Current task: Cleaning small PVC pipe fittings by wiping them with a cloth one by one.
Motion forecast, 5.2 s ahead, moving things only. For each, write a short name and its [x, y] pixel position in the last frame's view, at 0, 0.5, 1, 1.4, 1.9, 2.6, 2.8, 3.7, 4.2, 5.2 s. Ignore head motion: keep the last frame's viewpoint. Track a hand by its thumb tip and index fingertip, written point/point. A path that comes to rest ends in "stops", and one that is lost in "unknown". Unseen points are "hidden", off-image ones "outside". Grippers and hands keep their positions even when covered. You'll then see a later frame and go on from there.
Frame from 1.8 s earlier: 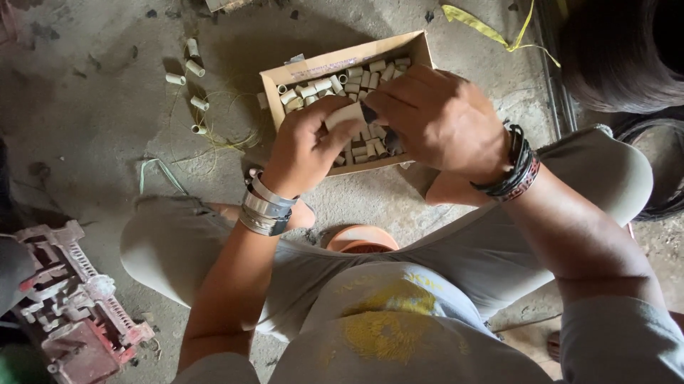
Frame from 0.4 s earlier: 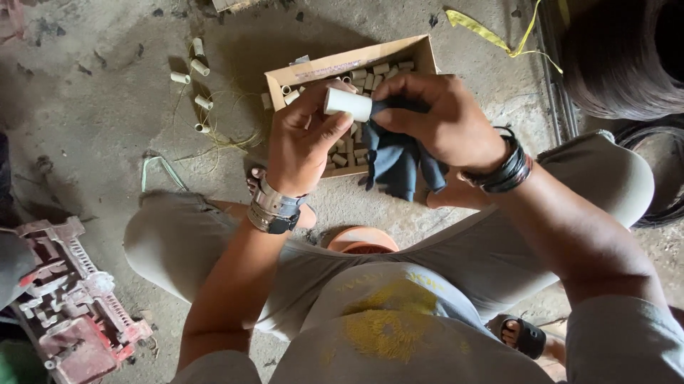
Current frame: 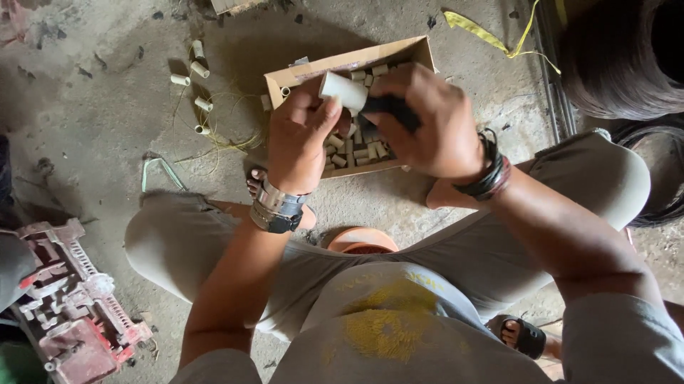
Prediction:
white PVC pipe coupling: [344, 92] [342, 101] [314, 91] [343, 97] hidden hidden hidden hidden [371, 123] [365, 125]
dark blue cloth: [389, 112] [387, 160] [396, 156] [384, 67] [367, 87] [352, 98] [354, 104] [348, 104] [371, 58] [366, 69]
left hand: [338, 101]/[341, 78] [338, 111]/[348, 89] [309, 100]/[330, 95] [339, 98]/[354, 107] [344, 117]/[363, 114] [335, 121]/[346, 118] [338, 125]/[346, 139] [342, 131]/[342, 116] [365, 122]/[380, 113] [357, 121]/[377, 107]
right hand: [375, 115]/[376, 90] [368, 130]/[360, 108] [373, 133]/[360, 124] [383, 91]/[399, 54] [377, 121]/[354, 122] [364, 130]/[358, 119] [368, 128]/[352, 113] [365, 129]/[350, 111] [398, 80]/[384, 62] [391, 90]/[377, 75]

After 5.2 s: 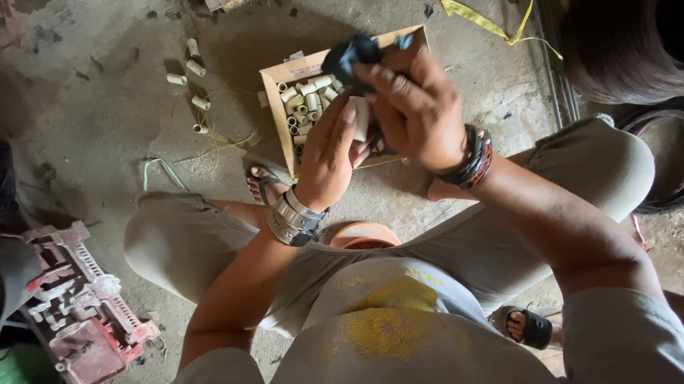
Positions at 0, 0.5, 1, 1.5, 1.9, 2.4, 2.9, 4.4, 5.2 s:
white PVC pipe coupling: [358, 117] [353, 113] [347, 108] [341, 104] [345, 124] [349, 111] hidden [335, 104] [341, 110]
dark blue cloth: [356, 60] [337, 107] [331, 101] [374, 59] [342, 91] [379, 38] [338, 94] [355, 65] [364, 53]
left hand: [350, 114]/[370, 99] [342, 110]/[347, 68] [336, 119]/[347, 122] [330, 103]/[347, 80] [344, 128]/[340, 101] [335, 108]/[355, 109] [337, 122]/[344, 114] [321, 101]/[336, 87] [325, 101]/[349, 116]
right hand: [382, 81]/[366, 66] [354, 127]/[355, 130] [352, 117]/[339, 99] [399, 69]/[392, 58] [368, 117]/[346, 97] [396, 58]/[390, 34] [360, 120]/[344, 98] [379, 88]/[372, 67] [387, 75]/[376, 52]

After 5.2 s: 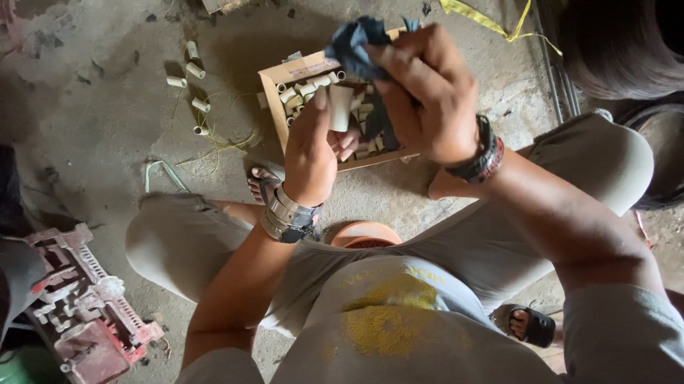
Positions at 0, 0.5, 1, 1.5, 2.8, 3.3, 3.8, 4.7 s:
white PVC pipe coupling: [340, 109] [344, 119] [341, 117] [340, 108] [309, 90] [307, 87] [309, 90] [346, 114]
dark blue cloth: [361, 51] [336, 83] [343, 88] [385, 126] [341, 85] [342, 89] [364, 156] [340, 72]
left hand: [323, 100]/[348, 115] [334, 111]/[340, 132] [323, 108]/[333, 103] [355, 110]/[336, 99] [300, 93]/[303, 68] [291, 88]/[315, 80] [300, 96]/[301, 74] [328, 106]/[338, 78]
right hand: [385, 73]/[373, 50] [364, 104]/[344, 82] [354, 110]/[355, 75] [364, 91]/[352, 65] [352, 109]/[347, 88] [346, 110]/[332, 100] [342, 111]/[337, 109] [355, 94]/[341, 72]

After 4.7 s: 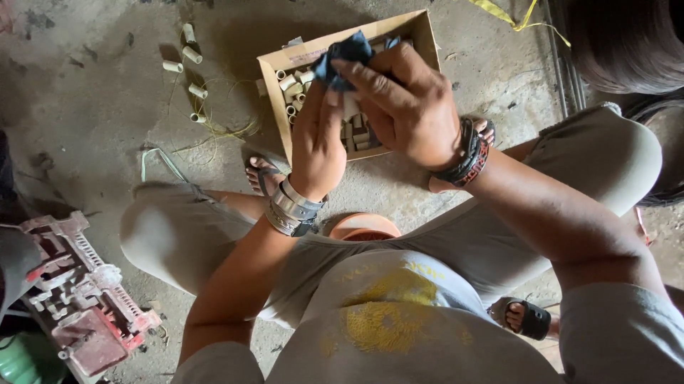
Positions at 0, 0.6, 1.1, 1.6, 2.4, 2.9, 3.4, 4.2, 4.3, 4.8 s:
white PVC pipe coupling: [349, 105] [345, 100] [341, 97] [339, 112] [340, 100] [340, 92] [343, 104] [345, 101] [345, 100] [339, 97]
dark blue cloth: [345, 60] [337, 93] [358, 48] [343, 82] [337, 90] [361, 44] [347, 70] [338, 76] [349, 66] [354, 70]
left hand: [332, 96]/[342, 67] [313, 106]/[309, 72] [325, 94]/[336, 71] [330, 107]/[331, 83] [322, 109]/[313, 80] [324, 88]/[348, 79] [323, 96]/[348, 101] [320, 99]/[333, 71] [328, 96]/[350, 82] [317, 93]/[332, 63]
right hand: [360, 84]/[347, 60] [348, 117]/[341, 94] [374, 59]/[372, 38] [357, 102]/[342, 85] [343, 114]/[334, 95] [385, 62]/[367, 41] [365, 98]/[347, 78] [361, 100]/[344, 81] [370, 87]/[349, 67] [374, 86]/[360, 62]

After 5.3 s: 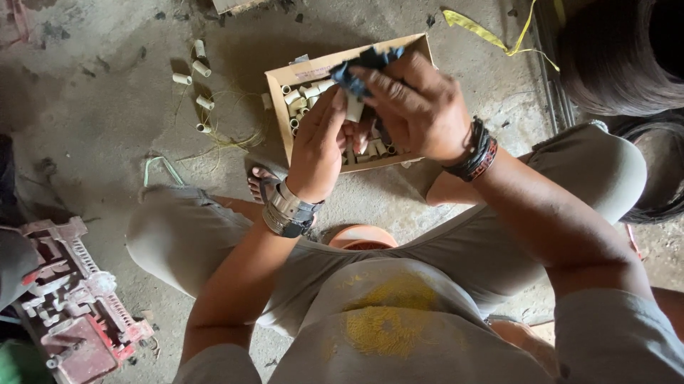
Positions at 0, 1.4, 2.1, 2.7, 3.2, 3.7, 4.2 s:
dark blue cloth: [361, 73] [407, 136] [363, 92] [396, 91] [384, 103] [410, 119] [369, 96]
left hand: [339, 102]/[364, 111] [360, 110]/[353, 89] [361, 115]/[351, 99] [361, 110]/[354, 96] [369, 115]/[357, 91] [361, 106]/[345, 81] [366, 110]/[349, 104]
right hand: [377, 89]/[367, 68] [380, 83]/[385, 93] [383, 100]/[368, 91] [392, 69]/[388, 59] [379, 100]/[378, 102] [410, 49]/[411, 72] [375, 93]/[364, 77]

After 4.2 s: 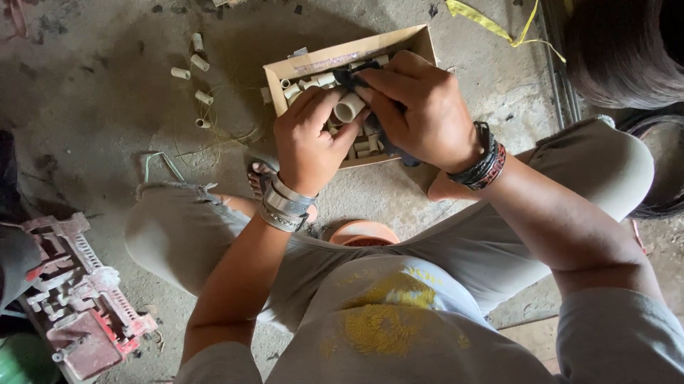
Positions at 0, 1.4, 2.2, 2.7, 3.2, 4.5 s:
white PVC pipe coupling: [349, 106] [359, 105] [354, 114] [341, 117] [347, 108] [342, 105]
dark blue cloth: [366, 91] [430, 97] [389, 138] [356, 96] [391, 159] [394, 153]
left hand: [363, 105]/[346, 98] [365, 114]/[350, 97] [367, 118]/[352, 96] [357, 115]/[345, 96] [340, 107]/[346, 96] [361, 117]/[345, 92]
right hand: [372, 87]/[360, 70] [454, 41]/[442, 51] [371, 94]/[364, 85] [379, 106]/[360, 100] [367, 109]/[358, 104] [370, 104]/[362, 109]

